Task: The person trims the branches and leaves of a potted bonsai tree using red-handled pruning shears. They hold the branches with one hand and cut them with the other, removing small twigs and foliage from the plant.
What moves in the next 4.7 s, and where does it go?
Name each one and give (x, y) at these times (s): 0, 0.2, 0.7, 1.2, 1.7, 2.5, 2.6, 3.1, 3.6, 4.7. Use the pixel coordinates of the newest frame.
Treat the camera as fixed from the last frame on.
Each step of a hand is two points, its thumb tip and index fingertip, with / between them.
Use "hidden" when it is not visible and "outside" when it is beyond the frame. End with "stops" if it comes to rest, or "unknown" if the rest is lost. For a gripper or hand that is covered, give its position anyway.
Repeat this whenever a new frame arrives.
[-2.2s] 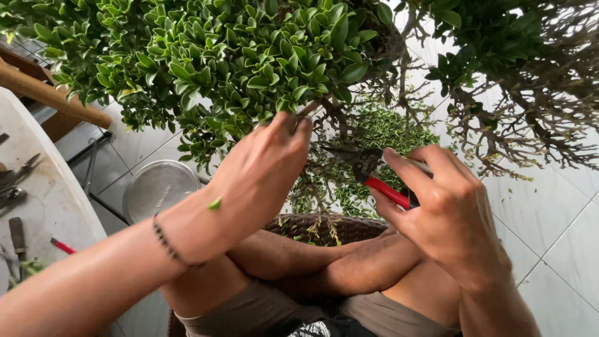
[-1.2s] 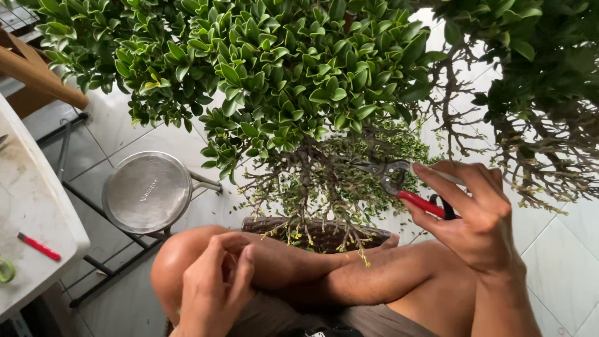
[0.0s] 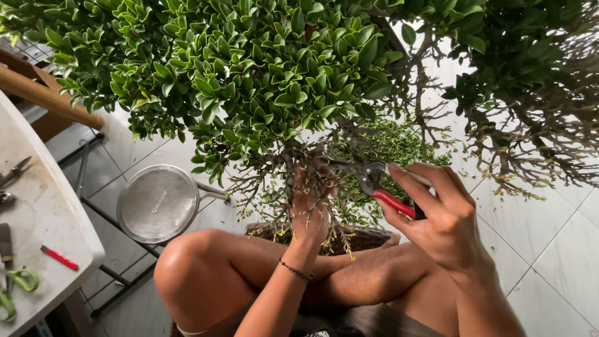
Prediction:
red-handled pruning shears: (382, 183) (376, 182) (386, 188) (398, 186) (389, 176) (375, 163) (372, 162) (392, 168) (378, 150) (363, 123)
left hand: (309, 188)/(304, 170) (322, 184)/(314, 170) (315, 210)/(323, 213) (278, 230)/(276, 209) (295, 259)/(297, 239) (289, 267)/(294, 245) (289, 268)/(292, 246) (249, 240)/(256, 221) (256, 185)/(278, 163) (199, 220)/(208, 204)
right hand: (382, 199)/(393, 173) (378, 197)/(388, 172) (385, 206)/(396, 183) (396, 205)/(414, 179) (390, 197)/(404, 171) (409, 174)/(385, 158) (412, 172)/(382, 158) (396, 182)/(412, 152) (384, 178)/(392, 140) (372, 146)/(382, 117)

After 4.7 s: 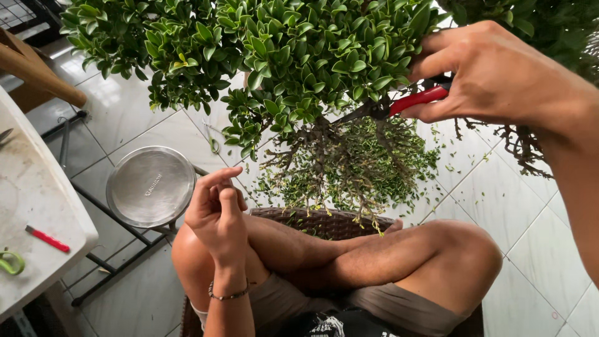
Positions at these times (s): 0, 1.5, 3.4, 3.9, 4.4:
red-handled pruning shears: (401, 101) (384, 121) (390, 111) (382, 108) (382, 121)
left hand: (227, 195)/(237, 178) (262, 184)/(261, 174) unknown
right hand: (409, 124)/(420, 95) (381, 147)/(388, 106) (387, 129)/(409, 102) (383, 122)/(409, 111) (385, 142)/(397, 122)

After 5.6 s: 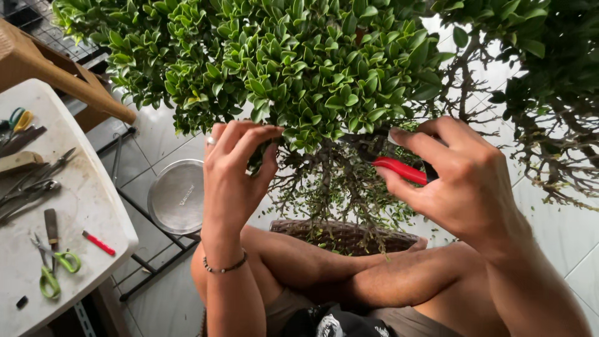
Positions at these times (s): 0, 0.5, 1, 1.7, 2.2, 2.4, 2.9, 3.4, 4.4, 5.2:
red-handled pruning shears: (384, 153) (375, 153) (367, 165) (366, 165) (367, 166) (372, 163) (370, 162) (371, 162) (382, 162) (384, 156)
left hand: (273, 147)/(282, 138) (267, 151)/(264, 149) (263, 152)/(263, 149) (260, 153)/(261, 151) stops
right hand: (385, 172)/(394, 138) (376, 171)/(387, 137) (373, 184)/(376, 154) (370, 180)/(376, 152) (370, 180)/(378, 155) (375, 181)/(384, 152) (372, 181)/(380, 155) (373, 179)/(381, 154) (385, 179)/(392, 156) (385, 174)/(399, 144)

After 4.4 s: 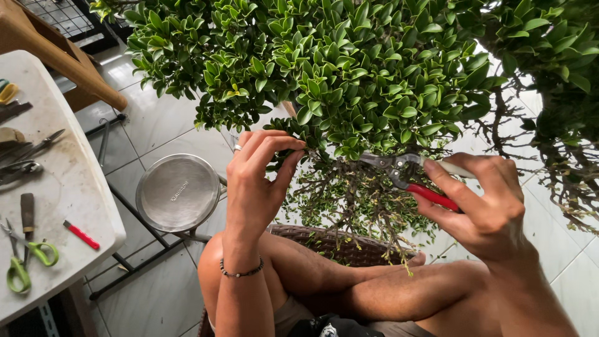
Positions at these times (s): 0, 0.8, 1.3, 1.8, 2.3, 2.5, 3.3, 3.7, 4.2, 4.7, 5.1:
red-handled pruning shears: (416, 176) (418, 170) (408, 176) (404, 174) (412, 171) (412, 172) (407, 174) (428, 168) (411, 169) (410, 170) (431, 169)
right hand: (415, 193)/(430, 171) (416, 188)/(438, 160) (407, 191)/(424, 164) (402, 191)/(413, 168) (413, 185)/(414, 184) (413, 187)/(412, 174) (406, 195)/(418, 168) (429, 181)/(447, 151) (414, 185)/(422, 158) (413, 185)/(420, 162) (427, 184)/(448, 153)

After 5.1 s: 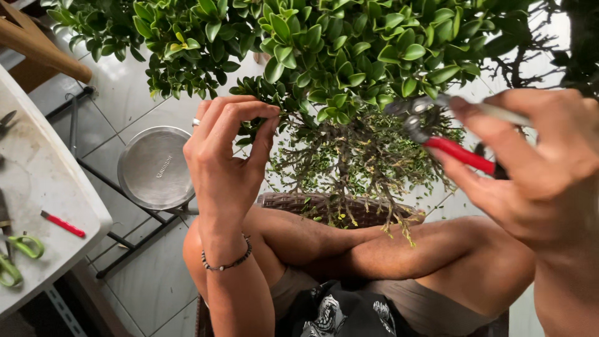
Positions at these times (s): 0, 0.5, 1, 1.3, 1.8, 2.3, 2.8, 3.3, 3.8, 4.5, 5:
red-handled pruning shears: (434, 127) (407, 130) (430, 127) (427, 130) (408, 135) (409, 130) (438, 116) (411, 133) (401, 126) (407, 136) (414, 126)
left hand: (273, 117)/(274, 120) (271, 116)/(274, 122) (272, 118)/(273, 122) (274, 117)/(276, 122) (273, 117)/(275, 122) (272, 117)/(274, 122) (272, 118)/(274, 123) (273, 130)/(318, 107) (259, 136)/(287, 110) (269, 128)/(298, 117) (261, 139)/(289, 93)
right hand: (429, 146)/(457, 105) (412, 146)/(420, 116) (430, 148)/(435, 123) (422, 148)/(446, 115) (406, 148)/(424, 124) (406, 149)/(419, 121) (438, 133)/(456, 102) (409, 150)/(425, 115) (398, 146)/(416, 101) (403, 156)/(420, 112) (412, 144)/(435, 104)

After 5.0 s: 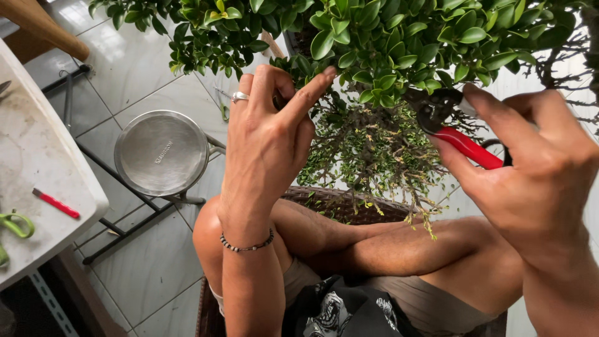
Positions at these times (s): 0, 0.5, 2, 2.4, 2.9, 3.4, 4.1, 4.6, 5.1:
red-handled pruning shears: (446, 119) (420, 111) (421, 118) (408, 117) (431, 127) (399, 88) (390, 53) (377, 39) (368, 30)
left hand: (293, 122)/(330, 74) (294, 119)/(328, 73) (296, 125)/(325, 75) (293, 123)/(323, 78) (296, 125)/(323, 79) (300, 125)/(325, 77) (303, 122)/(326, 81) (301, 123)/(320, 85) (304, 118)/(307, 114)
right hand: (441, 138)/(471, 97) (416, 124)/(443, 90) (412, 113)/(405, 102) (390, 111)/(414, 110) (356, 90)/(407, 99) (365, 96)/(390, 90) (375, 99)/(405, 131) unknown

